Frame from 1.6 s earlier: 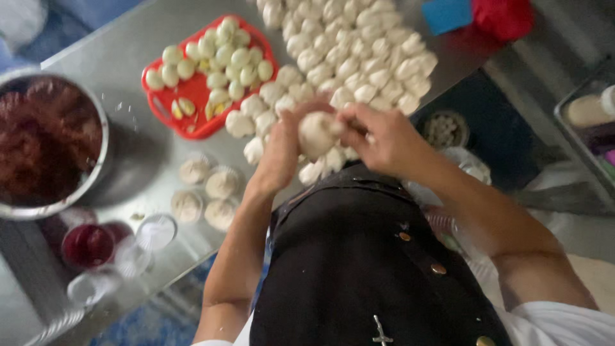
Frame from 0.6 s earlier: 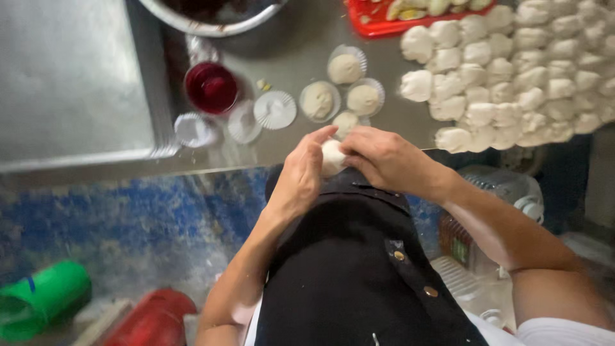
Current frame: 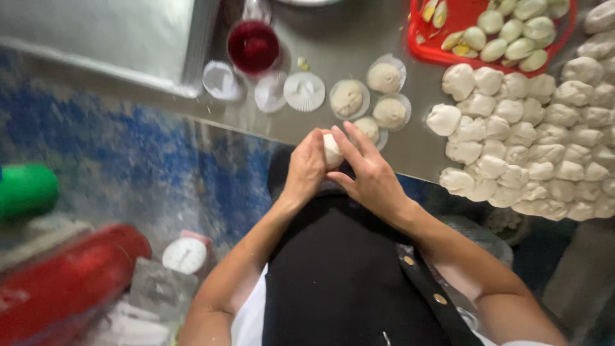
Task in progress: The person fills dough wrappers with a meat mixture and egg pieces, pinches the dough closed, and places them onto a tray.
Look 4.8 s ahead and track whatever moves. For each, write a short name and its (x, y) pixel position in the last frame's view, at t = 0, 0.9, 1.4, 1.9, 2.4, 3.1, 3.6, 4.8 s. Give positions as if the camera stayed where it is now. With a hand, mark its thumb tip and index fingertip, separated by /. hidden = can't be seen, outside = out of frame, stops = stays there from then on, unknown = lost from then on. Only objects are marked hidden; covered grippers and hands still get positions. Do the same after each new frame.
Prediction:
filled dough bun: (332, 150) (327, 123) (308, 101) (346, 111) (306, 97) (348, 113) (346, 107) outside
filled dough bun: (367, 131) (367, 131) (367, 131) (367, 131) (367, 131) (420, 119) (408, 120) outside
white paper liner: (272, 92) (274, 102) (302, 113) (306, 107) (306, 107) (341, 117) (344, 115) outside
left hand: (318, 133)/(334, 139) (225, 84)/(248, 106) (288, 104)/(301, 121) (281, 101)/(296, 115) (274, 91)/(286, 99) (351, 142)/(354, 130) (350, 122)/(352, 118) outside
right hand: (331, 177)/(336, 130) (325, 134)/(346, 118) (305, 119)/(313, 98) (344, 118)/(364, 108) (301, 126)/(317, 96) (398, 114)/(433, 106) (389, 114)/(412, 90) outside

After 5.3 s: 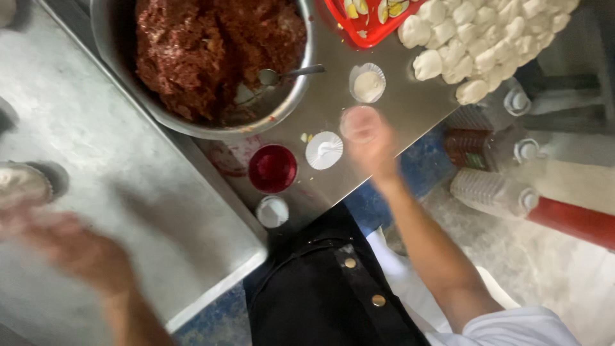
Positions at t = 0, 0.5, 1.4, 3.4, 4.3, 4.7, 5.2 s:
filled dough bun: (19, 185) (25, 182) outside hidden outside stops
filled dough bun: (367, 84) (367, 84) (6, 104) hidden hidden (13, 85) (13, 85)
filled dough bun: (359, 123) (351, 106) hidden hidden hidden (73, 133) (73, 133)
white dough piece: (428, 64) (428, 64) (428, 64) (386, 101) (350, 190) (322, 259) (288, 209)
metal spoon: (288, 74) (288, 74) (288, 74) hidden hidden hidden (269, 91)
left hand: (63, 221)/(28, 204) (358, 191)/(356, 173) (1, 194)/(4, 183) (371, 225)/(381, 215) (359, 157)/(368, 122) (314, 252)/(313, 189) (284, 219)/(287, 200)
right hand: (343, 131)/(347, 116) (335, 112)/(366, 85) (1, 132)/outside (411, 112)/(416, 100) (398, 215)/(414, 146) (364, 250)/(364, 236) (290, 93)/(289, 68)

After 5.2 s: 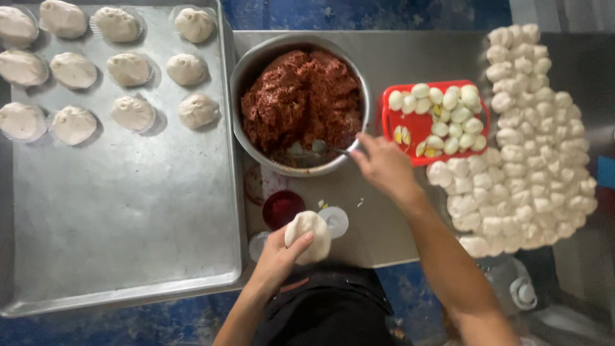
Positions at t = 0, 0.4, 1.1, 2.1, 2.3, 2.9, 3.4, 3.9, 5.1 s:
white dough piece: (308, 236) (313, 238) (285, 201) (306, 150) (306, 154) (313, 165) (340, 188) (410, 185) (421, 195)
metal spoon: (333, 149) (323, 155) (320, 163) (323, 157) (331, 149) (340, 144) (341, 149) stops
boiled egg wedge: (406, 136) (406, 136) (406, 136) (406, 136) (406, 136) (406, 136) (406, 136) hidden (403, 200)
left hand: (309, 234)/(315, 225) (306, 234)/(314, 227) (284, 200)/(290, 195) (300, 149)/(299, 138) (301, 151)/(297, 140) (291, 156)/(300, 149) (299, 184)/(310, 181) (374, 185)/(380, 179) (414, 201)/(405, 183)
right hand: (353, 152)/(360, 138) (337, 158)/(340, 158) (336, 165)/(331, 162) (341, 176)/(337, 159) (342, 174)/(338, 160) (353, 159)/(350, 152) (389, 166)/(391, 158) (404, 130)/(408, 129) (426, 185)/(423, 179)

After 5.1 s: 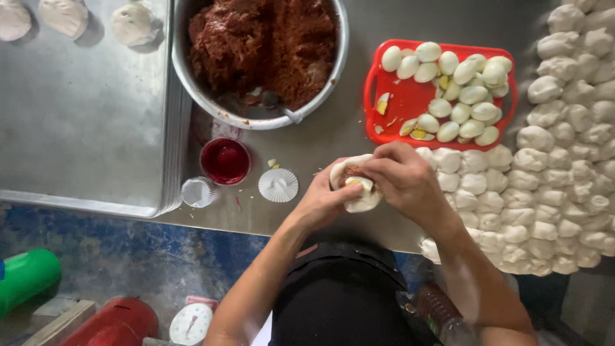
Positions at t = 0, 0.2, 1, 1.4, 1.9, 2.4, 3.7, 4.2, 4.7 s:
white dough piece: (357, 183) (331, 172) (288, 171) (282, 182) (300, 192) (337, 178) (260, 186) (286, 191) (308, 190)
boiled egg wedge: (358, 183) (332, 173) (305, 167) (299, 177) hidden hidden hidden hidden hidden
left hand: (357, 187)/(362, 164) (336, 182)/(340, 154) (290, 184)/(294, 153) (285, 193)/(296, 165) (303, 194)/(318, 178) (330, 184)/(333, 142) (221, 223)/(262, 163) (254, 180)/(307, 175) (273, 171)/(322, 168)
right hand: (369, 173)/(368, 165) (374, 170)/(373, 159) (309, 189)/(318, 180) (303, 197)/(309, 194) (315, 201)/(320, 190) (352, 186)/(358, 176) (284, 199)/(287, 181) (302, 199)/(311, 180) (324, 198)/(331, 191)

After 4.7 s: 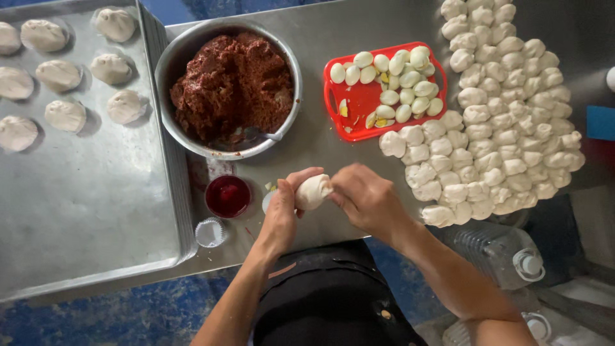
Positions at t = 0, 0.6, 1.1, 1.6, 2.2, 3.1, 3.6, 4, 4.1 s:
white dough piece: (313, 191) (276, 192) (300, 207) (316, 217) (374, 203) (353, 167) stops
white dough piece: (392, 143) (392, 143) (392, 143) (392, 143) (392, 143) (396, 138) (376, 164) (281, 193) (266, 219)
white paper liner: (270, 202) (270, 202) (289, 206) (294, 208) (315, 197) (353, 168) stops
left hand: (279, 181)/(319, 172) (247, 187)/(285, 175) (247, 225)/(267, 219) (293, 202)/(314, 199) (309, 205)/(309, 196) (363, 238)/(371, 225) (305, 174)/(330, 163) (261, 149)/(321, 128) (252, 152)/(315, 129)
right hand: (329, 193)/(333, 183) (297, 222)/(291, 180) (299, 216)/(285, 203) (317, 228)/(317, 204) (369, 210)/(374, 190) (377, 150)/(389, 139) (360, 176)/(374, 158) (271, 181)/(310, 132) (252, 173)/(292, 125)

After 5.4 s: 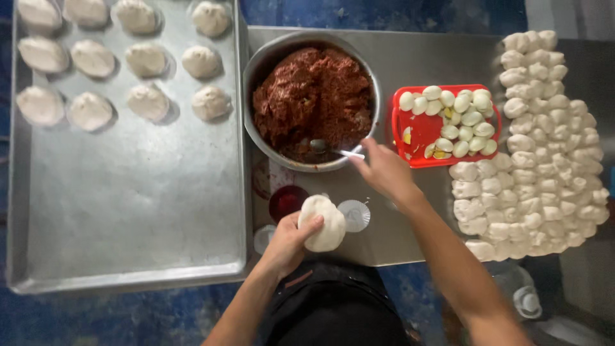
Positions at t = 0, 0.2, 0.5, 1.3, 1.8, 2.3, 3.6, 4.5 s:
white dough piece: (322, 223) (323, 216) (293, 212) (301, 174) (312, 147) (312, 152) (300, 156) (339, 178)
metal spoon: (336, 151) (324, 140) (311, 128) (320, 141) (340, 136) (353, 132) (364, 135) (370, 137)
boiled egg wedge: (407, 136) (407, 136) (407, 136) (407, 136) (407, 136) (407, 136) (407, 136) (429, 128)
left hand: (320, 219)/(329, 213) (325, 214)/(328, 203) (294, 203)/(292, 193) (281, 158)/(294, 153) (316, 133)/(316, 121) (319, 140)/(319, 126) (317, 147)/(316, 134) (363, 175)/(358, 152)
right hand: (355, 153)/(361, 141) (332, 141)/(343, 137) (326, 141)/(331, 138) (342, 160)/(332, 151) (364, 164)/(359, 145) (372, 162)/(366, 144) (372, 146)/(369, 138) (433, 126)/(437, 120)

